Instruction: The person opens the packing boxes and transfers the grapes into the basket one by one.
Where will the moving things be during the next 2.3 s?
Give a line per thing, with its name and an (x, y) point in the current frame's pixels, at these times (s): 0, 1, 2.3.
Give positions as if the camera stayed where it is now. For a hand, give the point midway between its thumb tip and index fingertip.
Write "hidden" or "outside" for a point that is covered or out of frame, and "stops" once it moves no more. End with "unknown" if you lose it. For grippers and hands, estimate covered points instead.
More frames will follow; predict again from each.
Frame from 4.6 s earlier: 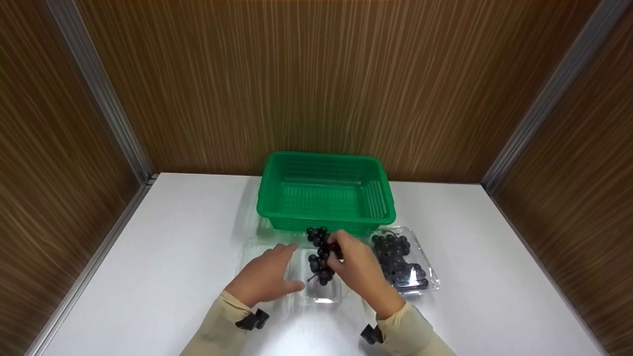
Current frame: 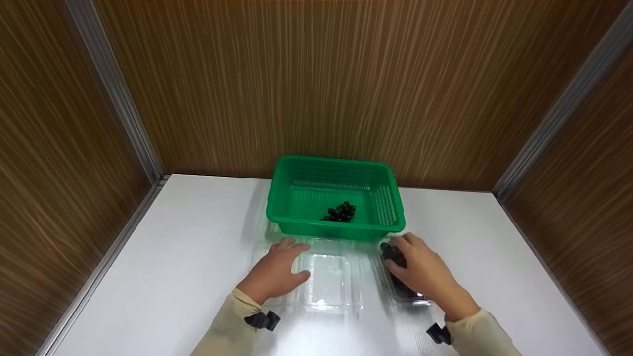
clear plastic clamshell box: (309, 277) (304, 277) (280, 275)
clear plastic clamshell box: (407, 271) (406, 272) (386, 278)
large bunch of dark grapes: (401, 269) (400, 269) (383, 276)
left hand: (315, 256) (316, 272) (291, 267)
right hand: (393, 250) (400, 271) (411, 263)

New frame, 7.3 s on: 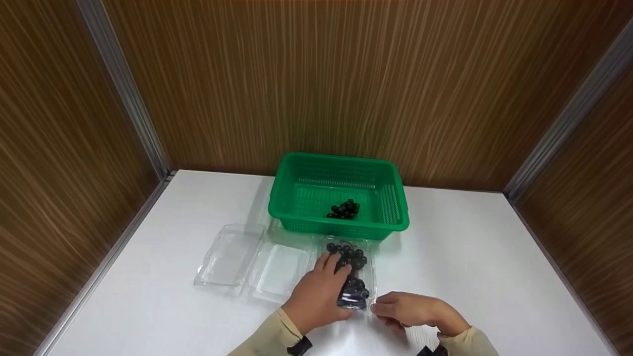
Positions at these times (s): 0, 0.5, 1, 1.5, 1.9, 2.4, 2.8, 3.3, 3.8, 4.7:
left hand: (356, 286) (357, 285) (356, 282) (357, 284) (358, 285) (365, 287) (364, 288) (370, 290) (372, 285) (372, 282)

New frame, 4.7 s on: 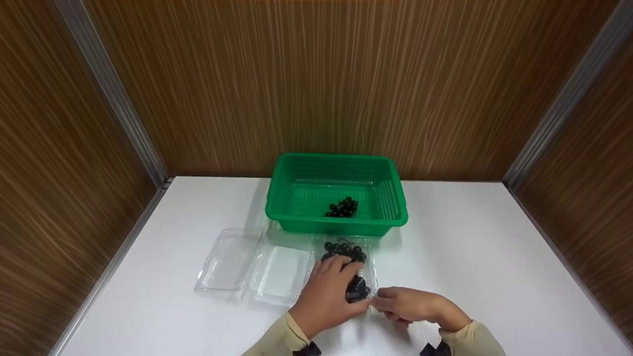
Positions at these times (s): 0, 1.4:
left hand: (373, 279) (347, 244)

